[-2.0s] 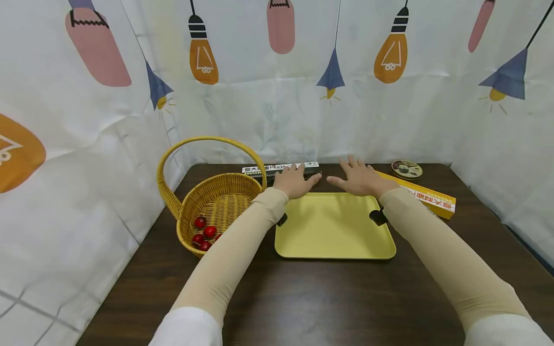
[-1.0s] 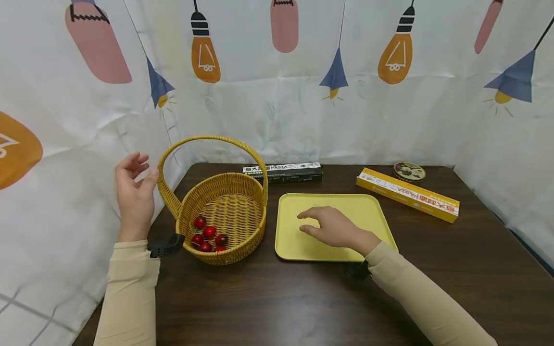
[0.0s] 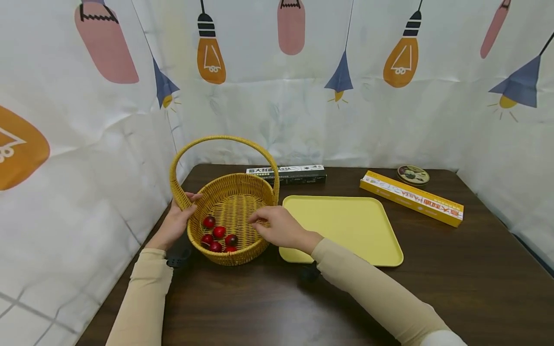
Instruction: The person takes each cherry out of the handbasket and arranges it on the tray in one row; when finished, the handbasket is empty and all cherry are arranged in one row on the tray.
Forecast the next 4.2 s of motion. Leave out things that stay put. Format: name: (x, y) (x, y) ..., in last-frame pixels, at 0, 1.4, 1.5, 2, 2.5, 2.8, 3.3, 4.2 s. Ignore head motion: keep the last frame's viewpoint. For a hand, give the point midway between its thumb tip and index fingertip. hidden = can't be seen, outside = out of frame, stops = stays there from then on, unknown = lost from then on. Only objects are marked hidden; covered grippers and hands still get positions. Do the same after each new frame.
red cherry: (231, 240) (233, 238) (234, 235) (251, 216) (278, 204) (297, 202) (299, 212) (292, 217)
right hand: (241, 226) (220, 245) (220, 243) (239, 221) (266, 211) (285, 208) (287, 215) (280, 221)

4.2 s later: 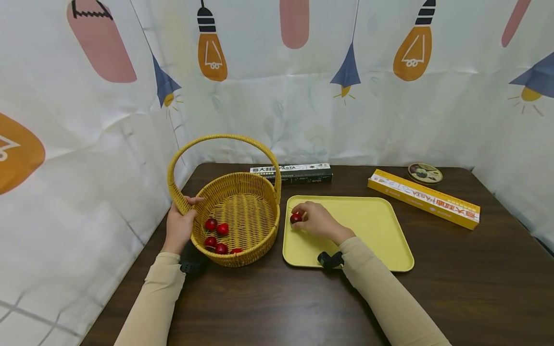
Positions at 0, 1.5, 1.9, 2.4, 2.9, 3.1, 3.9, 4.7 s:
red cherry: (222, 249) (222, 249) (222, 249) (225, 252) (224, 249) (225, 242) (257, 224) (311, 200)
right hand: (283, 222) (220, 244) (217, 253) (217, 256) (213, 251) (212, 243) (245, 229) (301, 204)

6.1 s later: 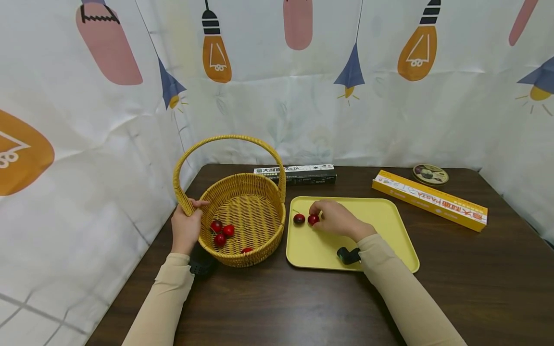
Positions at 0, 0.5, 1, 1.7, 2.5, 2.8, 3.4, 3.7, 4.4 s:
right hand: (304, 223) (303, 221) (296, 210) (242, 236) (232, 254) stops

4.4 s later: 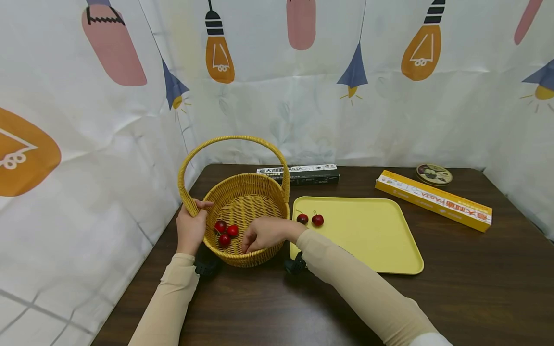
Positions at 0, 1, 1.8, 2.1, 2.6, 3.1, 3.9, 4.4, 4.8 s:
red cherry: hidden (251, 228) (288, 211) (306, 200) (327, 200) (350, 209) (337, 218) (332, 220) (332, 221)
right hand: (236, 254) (236, 229) (277, 211) (295, 202) (316, 203) (341, 212) (328, 220) (322, 224) (321, 224)

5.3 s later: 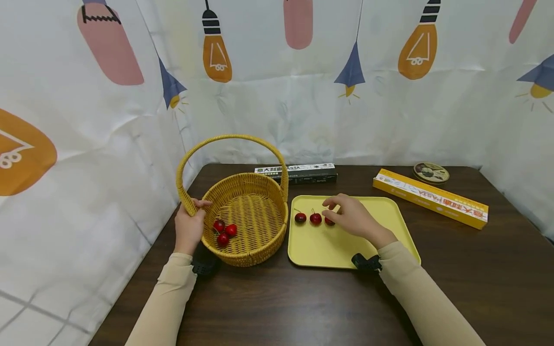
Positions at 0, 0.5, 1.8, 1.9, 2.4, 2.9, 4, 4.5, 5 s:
red cherry: (231, 230) (231, 230) (231, 236) (232, 236) (238, 227) (268, 217) (340, 196) (357, 199) (353, 214)
right hand: (315, 213) (258, 230) (218, 240) (220, 241) (220, 233) (253, 222) (326, 199) (346, 202) (344, 217)

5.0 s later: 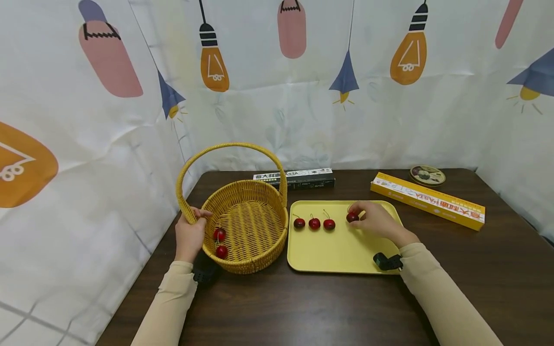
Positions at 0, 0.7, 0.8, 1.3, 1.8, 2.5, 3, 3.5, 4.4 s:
red cherry: (351, 217) (344, 223) stops
right hand: (343, 221) (335, 227) (334, 227) (333, 228) (335, 219) (271, 230) (225, 243) (216, 250) (215, 258)

